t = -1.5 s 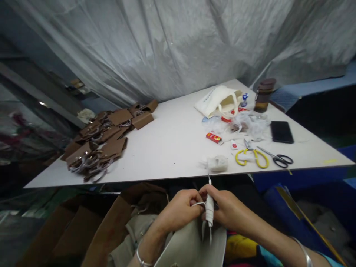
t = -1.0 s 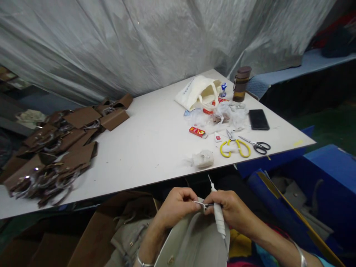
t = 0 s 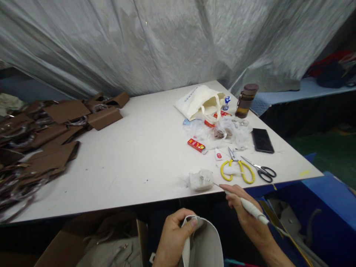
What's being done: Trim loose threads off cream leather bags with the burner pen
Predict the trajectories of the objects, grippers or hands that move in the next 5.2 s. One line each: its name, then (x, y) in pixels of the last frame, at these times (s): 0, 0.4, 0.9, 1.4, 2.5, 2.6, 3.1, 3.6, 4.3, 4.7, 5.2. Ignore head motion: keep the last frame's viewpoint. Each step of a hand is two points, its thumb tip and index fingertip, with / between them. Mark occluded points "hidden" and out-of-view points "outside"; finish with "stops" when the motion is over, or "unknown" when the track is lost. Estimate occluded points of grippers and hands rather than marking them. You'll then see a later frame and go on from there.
white tape-wrapped pen tool: (250, 207) (241, 187) (223, 187) (215, 187) (219, 203) (220, 199) (221, 189) (212, 199) (211, 193) (206, 192) (224, 248)
cream leather bag: (202, 245) (201, 232) (198, 229) (197, 236) (198, 240) (198, 237) (192, 235) (191, 238) (192, 246) (194, 248) (196, 260)
left hand: (198, 220)/(195, 225) (195, 210)/(193, 217) (192, 209)/(191, 215) (193, 214)/(191, 216) (192, 219)/(191, 223) (192, 219)/(191, 223) (188, 211)/(185, 215) (185, 210)/(184, 214) (189, 213)/(187, 216) (189, 214)/(187, 217) (191, 219)/(188, 221)
right hand: (229, 195)/(222, 188) (222, 183)/(221, 184) (206, 184)/(204, 185) (201, 183)/(201, 186) (202, 203)/(203, 216) (205, 199)/(203, 211) (205, 184)/(203, 186) (198, 190)/(198, 190) (197, 196)/(198, 209) (193, 196)/(195, 209) (199, 238)/(197, 238)

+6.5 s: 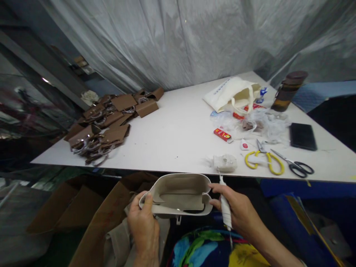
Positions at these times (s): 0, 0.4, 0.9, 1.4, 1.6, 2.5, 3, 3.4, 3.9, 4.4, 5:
white tape-wrapped pen tool: (226, 208) (206, 206) (206, 209) (210, 204) (205, 210) (207, 191) (246, 171) (235, 171) (229, 169) (237, 165) (232, 164)
cream leather bag: (180, 197) (178, 197) (179, 199) (174, 205) (175, 207) (181, 196) (204, 194) (212, 193) (212, 196) (216, 200) (217, 201)
left hand: (151, 192)/(148, 192) (152, 193)/(150, 195) (156, 196)/(152, 201) (144, 205)/(138, 203) (161, 206)/(160, 190) (186, 178)/(184, 180) (204, 175)/(203, 179) (208, 176)/(209, 179) (211, 179)/(210, 181) (217, 183)/(216, 185) (217, 183)/(217, 186)
right hand: (212, 202)/(209, 190) (204, 201)/(203, 198) (210, 205)/(199, 204) (198, 200)/(204, 198) (192, 203)/(196, 203) (199, 178)/(198, 175) (230, 163)/(229, 164) (224, 165)/(223, 165) (220, 164)/(220, 164) (225, 165)/(225, 176) (221, 165)/(223, 178)

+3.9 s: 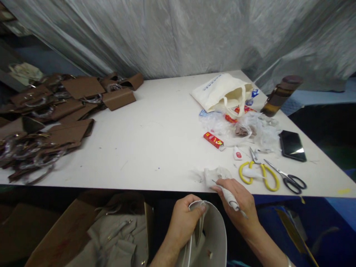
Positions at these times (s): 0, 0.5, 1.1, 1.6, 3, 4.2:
white tape-wrapped pen tool: (229, 197) (239, 191) (233, 189) (253, 198) (234, 190) (239, 241)
cream leather bag: (207, 236) (213, 243) (215, 245) (208, 240) (205, 242) (212, 266)
left hand: (205, 208)/(203, 209) (214, 213)/(212, 215) (213, 215)/(213, 217) (206, 206)/(203, 207) (203, 204)/(199, 204) (207, 217)/(203, 218)
right hand: (217, 189)/(217, 188) (224, 191)/(222, 203) (220, 192)/(221, 207) (231, 186)/(227, 188) (218, 188)/(215, 199) (217, 222)/(210, 211)

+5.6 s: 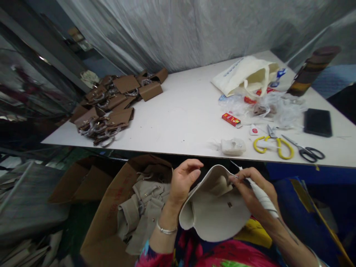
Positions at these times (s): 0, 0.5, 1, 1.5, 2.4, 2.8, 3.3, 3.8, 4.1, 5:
white tape-wrapped pen tool: (262, 197) (243, 199) (256, 198) (302, 214) (234, 182) (232, 174) (254, 166) (247, 153) (238, 154) (243, 149)
cream leather bag: (212, 206) (200, 198) (207, 195) (152, 208) (210, 199) (210, 188) (217, 176) (219, 172) (219, 172) (218, 178)
left hand: (199, 172)/(200, 168) (188, 212)/(187, 220) (178, 201)/(183, 198) (146, 163)/(151, 166) (214, 181)/(217, 175) (213, 175)/(215, 171) (213, 164)/(213, 169) (214, 161)/(214, 166) (213, 163)/(214, 166) (215, 165)/(216, 166)
right hand: (234, 176)/(239, 183) (223, 180)/(226, 187) (238, 183)/(239, 187) (270, 182)/(255, 179) (224, 173)/(220, 172) (219, 164)/(219, 167) (235, 153)/(229, 149) (234, 146)/(233, 146) (227, 145)/(227, 147) (230, 147)/(227, 158)

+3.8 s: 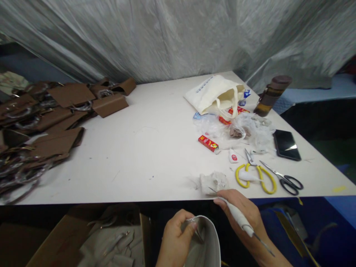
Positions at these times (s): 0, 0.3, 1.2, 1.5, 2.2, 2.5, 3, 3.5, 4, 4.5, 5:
white tape-wrapped pen tool: (239, 216) (226, 212) (232, 204) (229, 202) (219, 204) (205, 198) (195, 201) (242, 209) (229, 265) outside outside
cream leather bag: (204, 243) (204, 243) (204, 261) (201, 265) outside outside outside outside outside outside outside
left hand: (196, 222)/(197, 228) (194, 224)/(196, 229) (198, 229)/(199, 230) (197, 231)/(200, 233) (195, 232)/(196, 236) (196, 235)/(198, 238) (203, 242)/(204, 242) (203, 245)/(203, 249) (205, 248)/(207, 258) outside (201, 257)/outside
right hand: (220, 201)/(218, 199) (211, 197)/(210, 196) (216, 204)/(213, 218) (213, 204)/(212, 220) (204, 208)/(206, 224) (195, 205)/(200, 219) (190, 212)/(201, 224) (219, 209)/(214, 215) (210, 258)/(209, 244) outside/(211, 259) outside

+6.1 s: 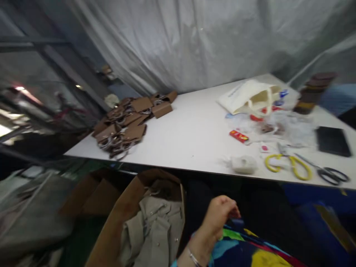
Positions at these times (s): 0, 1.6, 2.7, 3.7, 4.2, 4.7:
white tape-wrapped pen tool: hidden outside (277, 161) (254, 151) (250, 153) (250, 154)
small white squeeze bottle: (278, 161) (278, 161) (272, 161) (246, 151) (244, 153) (244, 153)
left hand: (237, 201)/(235, 209) (204, 159)/(205, 164) (204, 155)/(204, 159) stops

